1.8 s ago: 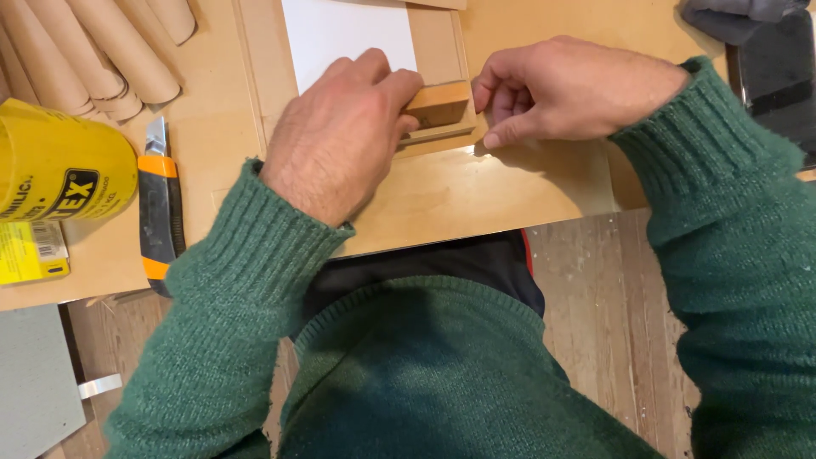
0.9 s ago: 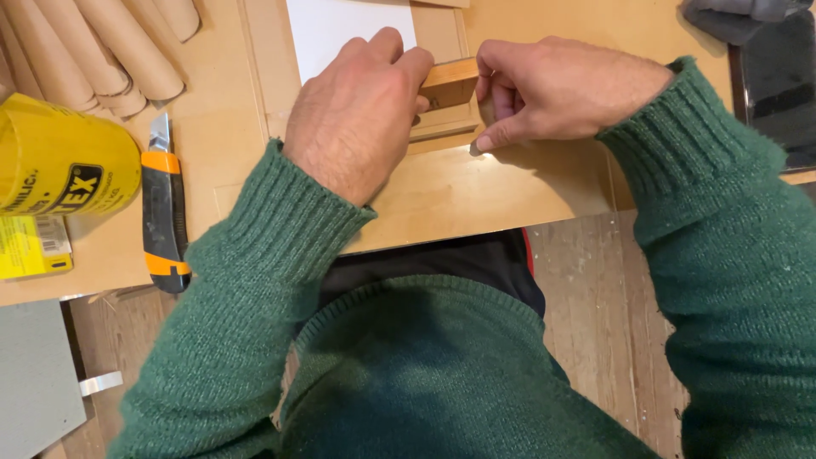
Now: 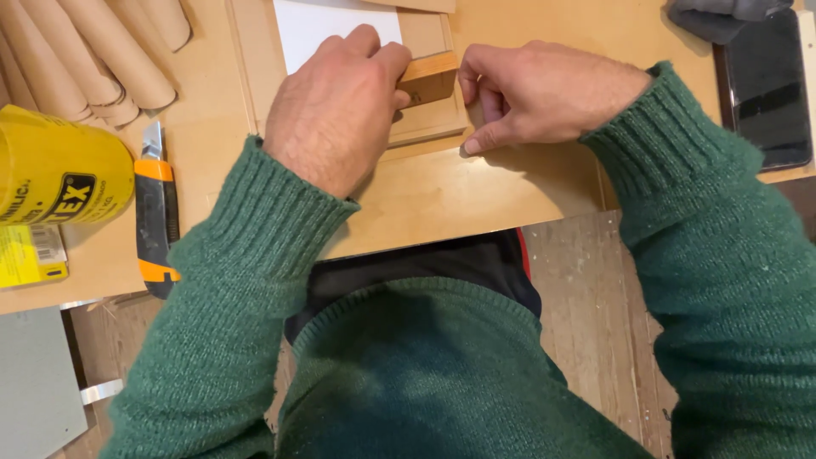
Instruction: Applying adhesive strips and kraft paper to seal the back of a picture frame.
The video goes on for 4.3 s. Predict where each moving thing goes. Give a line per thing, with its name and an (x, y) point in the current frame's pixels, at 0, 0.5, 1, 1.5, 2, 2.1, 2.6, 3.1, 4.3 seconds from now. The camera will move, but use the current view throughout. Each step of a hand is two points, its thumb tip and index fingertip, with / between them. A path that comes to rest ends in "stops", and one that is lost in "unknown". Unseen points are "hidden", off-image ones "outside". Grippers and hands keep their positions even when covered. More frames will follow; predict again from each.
small wooden block: (425, 79) (426, 76) (423, 87) (412, 91) (417, 100) (417, 104) (424, 107) (425, 108) (400, 319)
left hand: (404, 98)/(387, 76) (407, 93)/(388, 73) (407, 104)/(388, 81) (408, 109)/(388, 85) (406, 116)/(389, 97) (410, 119)/(393, 98) (412, 127)/(397, 102) (401, 124)/(397, 105) (395, 327)/(410, 308)
right hand: (468, 150)/(479, 99) (465, 149)/(476, 95) (468, 150)/(477, 99) (465, 148)/(479, 96) (468, 148)/(484, 95) (468, 149)/(479, 97) (470, 147)/(481, 92) (467, 148)/(478, 86) (479, 134)/(509, 109)

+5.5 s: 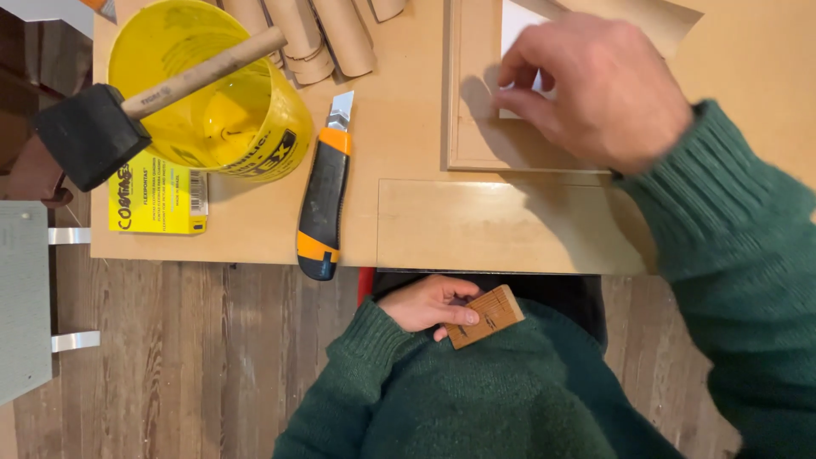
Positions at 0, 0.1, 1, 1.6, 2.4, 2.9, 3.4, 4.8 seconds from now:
small wooden block: (483, 316) (483, 315) (530, 358) outside outside stops
gray cloth: outside outside outside outside outside outside hidden (673, 147)
left hand: (478, 317)/(489, 315) (477, 316)/(488, 316) (505, 363)/(517, 330) (491, 332)/(479, 326) (362, 225)/(306, 190) (352, 240)/(297, 204) (390, 253)/(360, 218) (449, 25)/(427, 50)
right hand: (502, 97)/(520, 81) (513, 131)/(521, 111) (559, 334)/(541, 280) (807, 115)/outside unknown

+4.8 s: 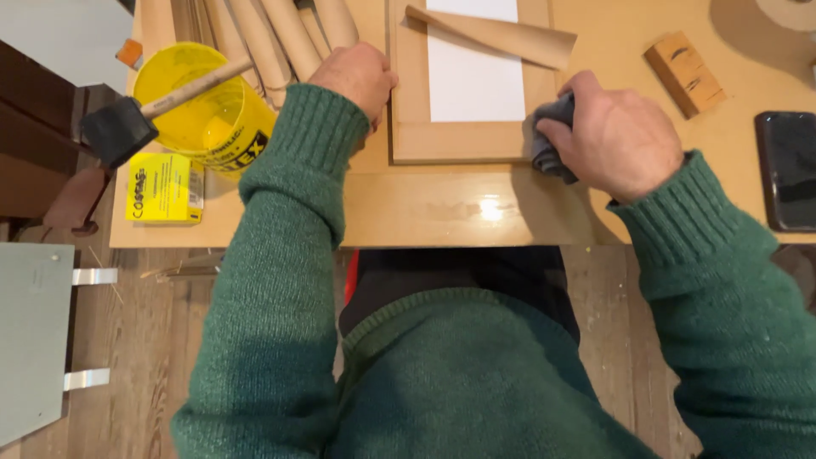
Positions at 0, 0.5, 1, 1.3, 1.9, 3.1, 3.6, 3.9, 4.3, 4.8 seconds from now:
picture frame with white backing: (474, 64) (474, 64) (474, 64) (474, 64) (474, 64) (474, 64) (474, 64) (474, 64) (474, 64) (481, 34)
gray cloth: (552, 138) (399, 130) (594, 128) (565, 148) (388, 168) (741, 126) stops
curled kraft paper tape strip: (497, 37) (497, 37) (497, 37) (497, 37) (497, 37) (509, 26) (626, 29) (594, 6) (641, 51) (641, 51)
left hand: (395, 72)/(381, 92) (391, 77)/(383, 105) (391, 77)/(380, 105) (389, 78)/(379, 106) (388, 88)/(381, 110) (381, 81)/(382, 104) (387, 78)/(384, 94) (386, 83)/(381, 99) (375, 79)/(373, 93) (384, 25)/(380, 11)
right hand: (542, 125)/(575, 96) (392, 119)/(410, 93) (569, 126)/(598, 89) (573, 158)/(561, 127) (411, 163)/(404, 152) (578, 40)/(583, 31) (633, 104)/(664, 75) (594, 81)/(599, 61) (648, 70)/(653, 50) (596, 4)/(573, 0)

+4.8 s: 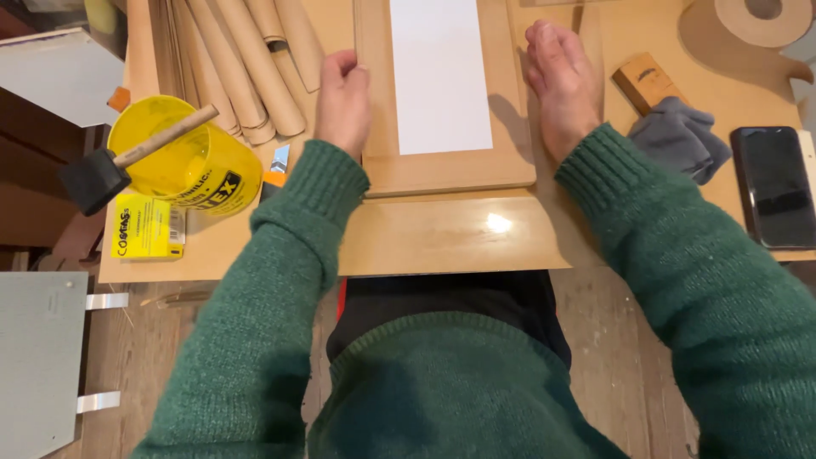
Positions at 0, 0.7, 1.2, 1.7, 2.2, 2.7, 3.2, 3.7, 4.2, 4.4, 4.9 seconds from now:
picture frame with white backing: (441, 70) (479, 103) (482, 323) (518, 396) (540, 381) (610, 352) (508, 188) (449, 93) (448, 87) (448, 90) (440, 99)
left hand: (357, 66)/(354, 54) (381, 62)/(362, 39) (444, 240)/(434, 193) (568, 326)/(544, 257) (599, 330)/(585, 251) outside/(498, 411) (426, 191)/(437, 172) (378, 63)/(371, 82) (375, 58)/(368, 60) (379, 64)/(372, 75) (377, 79)/(367, 63)
right hand: (550, 34)/(532, 31) (614, 146)/(593, 96) outside/(507, 436) unknown

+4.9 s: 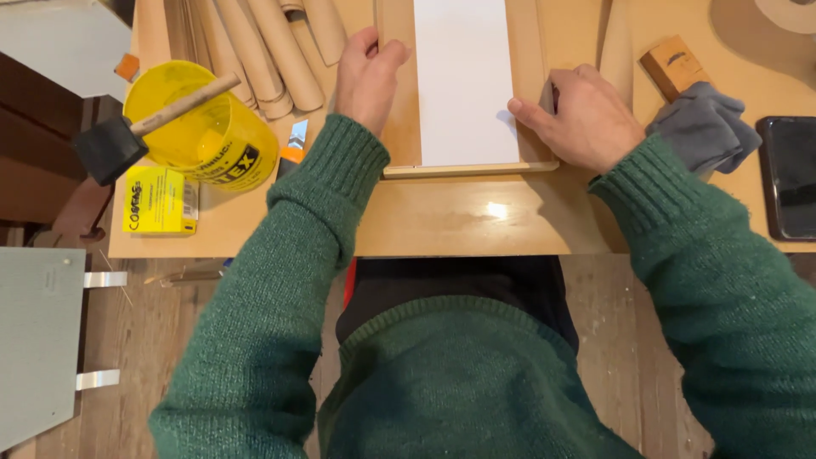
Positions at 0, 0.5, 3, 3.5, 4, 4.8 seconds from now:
picture frame with white backing: (465, 74) (465, 75) (475, 98) stops
curled kraft paper tape strip: (616, 45) (616, 45) (616, 45) (630, 62) (473, 326) (477, 242)
left hand: (403, 48)/(390, 30) (393, 63)/(379, 45) (421, 288)/(424, 311) (424, 291)/(424, 319) (462, 328)/(461, 281) (401, 233)/(384, 238)
right hand: (516, 106)/(560, 106) (538, 98)/(554, 101) outside (661, 100)/(643, 85) (506, 336)/(493, 323) (557, 237)/(576, 214)

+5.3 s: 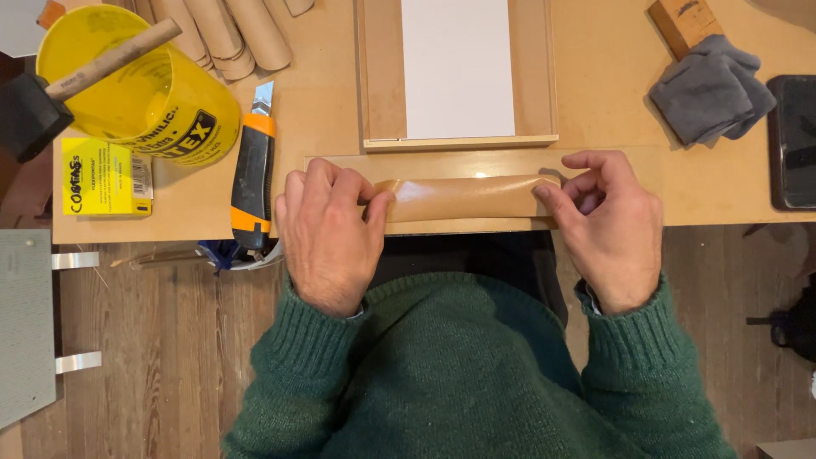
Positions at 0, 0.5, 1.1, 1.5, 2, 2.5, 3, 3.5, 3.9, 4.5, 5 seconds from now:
black and orange utility knife: (252, 167) (252, 167) (252, 167) (246, 164) (260, 169) (254, 165) (252, 167) (268, 208) (324, 220) (321, 229) (319, 228)
foam brush with wooden handle: (77, 82) (77, 82) (77, 82) (77, 82) (26, 80) (98, 93) (63, 93) (453, 140) (470, 176) (485, 173) (607, 179)
left hand: (386, 197)/(365, 194) (384, 203)/(378, 196) (334, 210)/(327, 201) (266, 202)/(226, 174) (272, 204)/(227, 173) (258, 199)/(217, 170) (258, 197)/(210, 170) (248, 238)/(221, 204) (298, 254)/(308, 212) (301, 266)/(304, 221) (301, 266)/(300, 222)
right hand: (543, 189)/(574, 164) (540, 192)/(566, 171) (547, 164)/(570, 155) (235, 113)/(208, 80) (9, 46)/(18, 33) (62, 79)/(22, 23) (34, 78)/(26, 42) (475, 134)/(482, 107) (483, 167)/(495, 150) (505, 165)/(518, 152) (614, 171)/(634, 165)

